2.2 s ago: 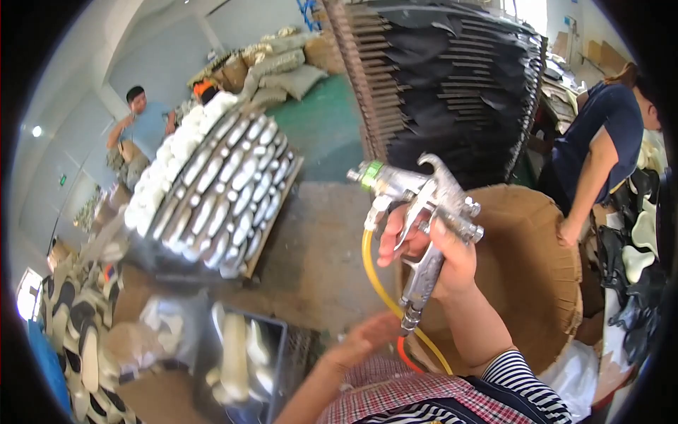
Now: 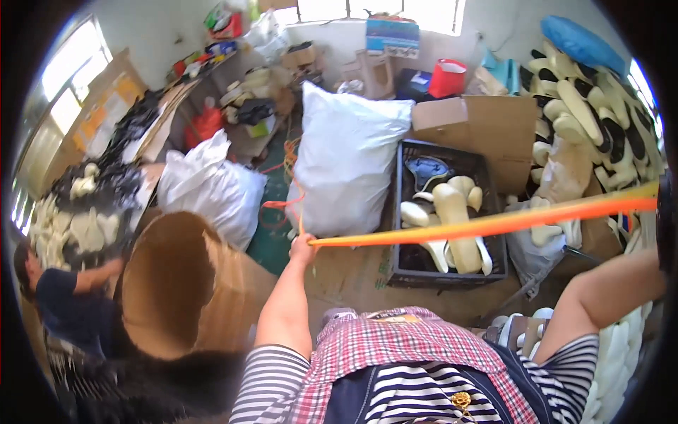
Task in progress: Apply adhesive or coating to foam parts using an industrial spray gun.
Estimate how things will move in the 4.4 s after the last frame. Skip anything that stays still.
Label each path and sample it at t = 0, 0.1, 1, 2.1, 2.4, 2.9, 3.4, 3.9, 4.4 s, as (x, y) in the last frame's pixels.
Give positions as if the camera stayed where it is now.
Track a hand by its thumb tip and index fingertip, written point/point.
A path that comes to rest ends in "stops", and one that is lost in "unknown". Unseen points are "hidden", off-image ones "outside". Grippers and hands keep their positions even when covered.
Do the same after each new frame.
yellow and orange hoses: (456, 229) (464, 210) (392, 420) (554, 372) (548, 375) (550, 367) (541, 384) outside outside
left hand: (318, 242)/(313, 241) (280, 207)/(283, 213) (380, 258)/(373, 254) (489, 303)/(488, 295) (488, 306)/(487, 300) (487, 307)/(486, 303) (488, 314)/(487, 309) (494, 354)/(492, 347) (477, 375)/(475, 368)

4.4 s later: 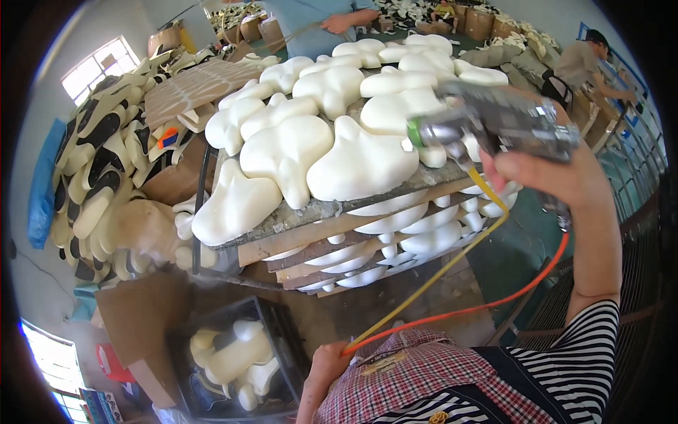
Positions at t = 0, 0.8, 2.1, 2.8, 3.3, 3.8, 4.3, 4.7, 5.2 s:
silver spray gun with green nozzle: (500, 122) (570, 206) (613, 156) (602, 123) (616, 161) (631, 153) (632, 151) (637, 169) (641, 162)
yellow and orange hoses: (436, 302) (450, 354) (522, 295) (536, 259) (547, 293) (568, 287) (573, 269) (583, 274) (584, 266)
left hand: (354, 352)/(348, 352) (354, 375)/(349, 373) (406, 342)/(396, 344) (430, 327)/(423, 327) (425, 338)/(416, 339) (447, 329)/(437, 330) (464, 322)/(454, 323) (469, 321)/(457, 322) (472, 314)/(462, 317)
right hand: (502, 163)/(478, 118) (561, 225)/(556, 210) (611, 176)/(602, 162) (602, 144)/(594, 134) (615, 174)/(605, 165) (625, 165)/(623, 170) (631, 169)/(623, 152) (636, 182)/(630, 165) (638, 170)/(636, 164)

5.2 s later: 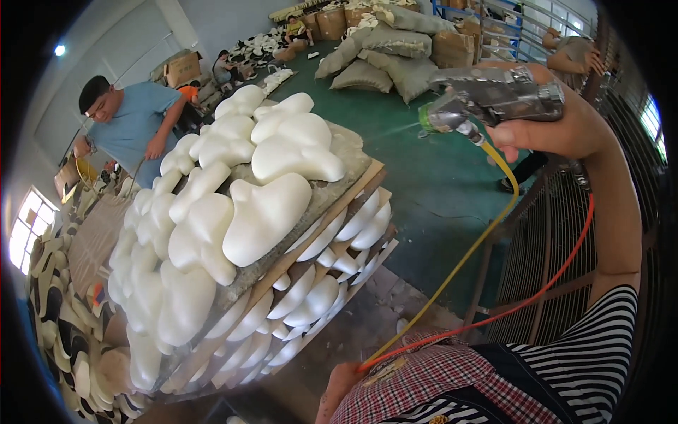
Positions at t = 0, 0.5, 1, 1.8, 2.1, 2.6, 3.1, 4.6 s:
silver spray gun with green nozzle: (498, 101) (500, 77) (490, 60) (358, 8) (348, 9) (328, 36) (283, 56) (282, 284)
yellow and orange hoses: (461, 302) (461, 274) (477, 261) (415, 210) (421, 207) (379, 223) (373, 233) (344, 371)
left hand: (368, 368)/(363, 371) (374, 356)/(368, 358) (379, 348)/(375, 349) (363, 338)/(360, 338) (358, 333)/(355, 335) (350, 335)/(348, 337) (341, 340)/(340, 343) (319, 396)/(317, 398)
right hand: (494, 128)/(488, 113) (494, 103)/(495, 104) (488, 91)/(478, 77) (355, 23)/(367, 31) (350, 24)/(365, 31) (331, 47)/(342, 55) (285, 69)/(298, 75) (293, 309)/(270, 266)

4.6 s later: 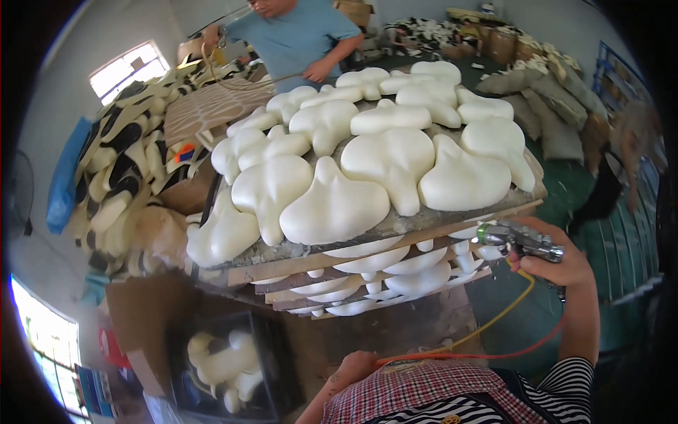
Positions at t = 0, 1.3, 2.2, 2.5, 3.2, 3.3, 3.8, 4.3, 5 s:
silver spray gun with green nozzle: (521, 242) (566, 363) (553, 369) (521, 383) (527, 284) (536, 273) (597, 108) (641, 155) (589, 188)
yellow and orange hoses: (466, 348) (504, 407) (518, 405) (494, 395) (489, 339) (484, 327) (479, 241) (515, 276) (515, 282)
gray board of white foam saddles: (355, 148) (355, 148) (355, 148) (355, 148) (355, 148) (355, 148) (369, 154) (364, 147) (369, 138)
left hand: (384, 365)/(375, 366) (540, 354)/(553, 339) (561, 380)/(568, 364) (538, 374)/(552, 365) (340, 258)/(342, 255) (327, 255)/(332, 255) (325, 252)/(329, 252) (321, 251)/(334, 254) (328, 244)/(347, 252)
right hand: (524, 265)/(511, 223) (575, 369)/(559, 340) (522, 373)/(527, 353) (496, 365)/(491, 348) (527, 290)/(520, 286) (535, 276)/(527, 271) (617, 117)/(591, 90) (651, 161)/(639, 138) (590, 193)/(574, 186)

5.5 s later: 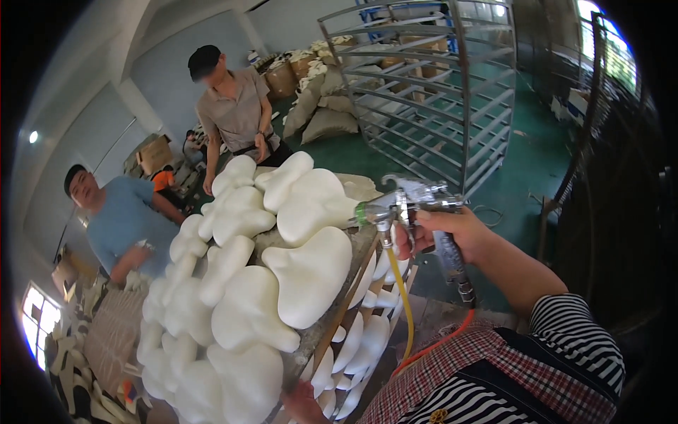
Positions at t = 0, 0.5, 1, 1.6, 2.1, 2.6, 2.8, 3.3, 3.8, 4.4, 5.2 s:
silver spray gun with green nozzle: (418, 207) (411, 221) (476, 179) (493, 160) (520, 160) (528, 167) (534, 176) (498, 142) (408, 135) outside outside
yellow and orange hoses: (415, 344) (407, 341) (441, 309) (488, 241) (504, 204) (504, 201) (506, 203) (491, 190) (439, 320) outside outside
gray board of white foam saddles: (235, 270) (232, 282) (238, 268) (298, 175) (324, 67) (299, 23) (305, 22) hidden hidden hidden hidden
left hand: (275, 391)/(289, 383) (278, 391)/(287, 384) (249, 401)/(264, 400) (302, 333)/(307, 320) (333, 96)/(337, 102) (372, 4)/(378, 8) (385, 3)/(388, 9) (463, 128)/(464, 135) (455, 397)/(446, 394) outside outside
right hand: (420, 213)/(403, 223) (421, 227)/(402, 240) (483, 178)/(460, 192) (495, 159)/(484, 161) (521, 159)/(512, 158) (531, 167)/(524, 165) (535, 175)/(528, 174) (503, 142)/(493, 144) (419, 111)/(398, 125) outside outside

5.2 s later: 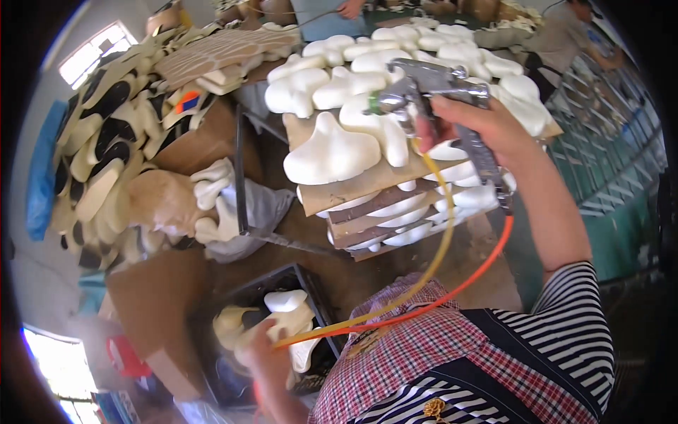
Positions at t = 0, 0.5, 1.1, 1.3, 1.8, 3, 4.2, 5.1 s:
silver spray gun with green nozzle: (440, 93) (442, 142) (487, 133) (490, 116) (481, 38) (426, 12) (511, 56) (579, 100)
yellow and orange hoses: (413, 300) (426, 343) (429, 355) (436, 343) (478, 243) (477, 184) (513, 241) (544, 258)
left hand: (278, 336)/(269, 329) (323, 328)/(316, 321) (338, 336)/(331, 328) (342, 334)/(336, 327) (374, 302)/(371, 292) (410, 280)/(403, 270) (417, 302)/(414, 292) (447, 306)/(442, 299)
right hand: (429, 104)/(419, 118) (428, 163)/(441, 169) (470, 173)/(480, 177) (471, 146)/(483, 154) (471, 48)/(482, 63) (420, 20)/(425, 27) (505, 71)/(508, 76) (574, 115)/(573, 116)

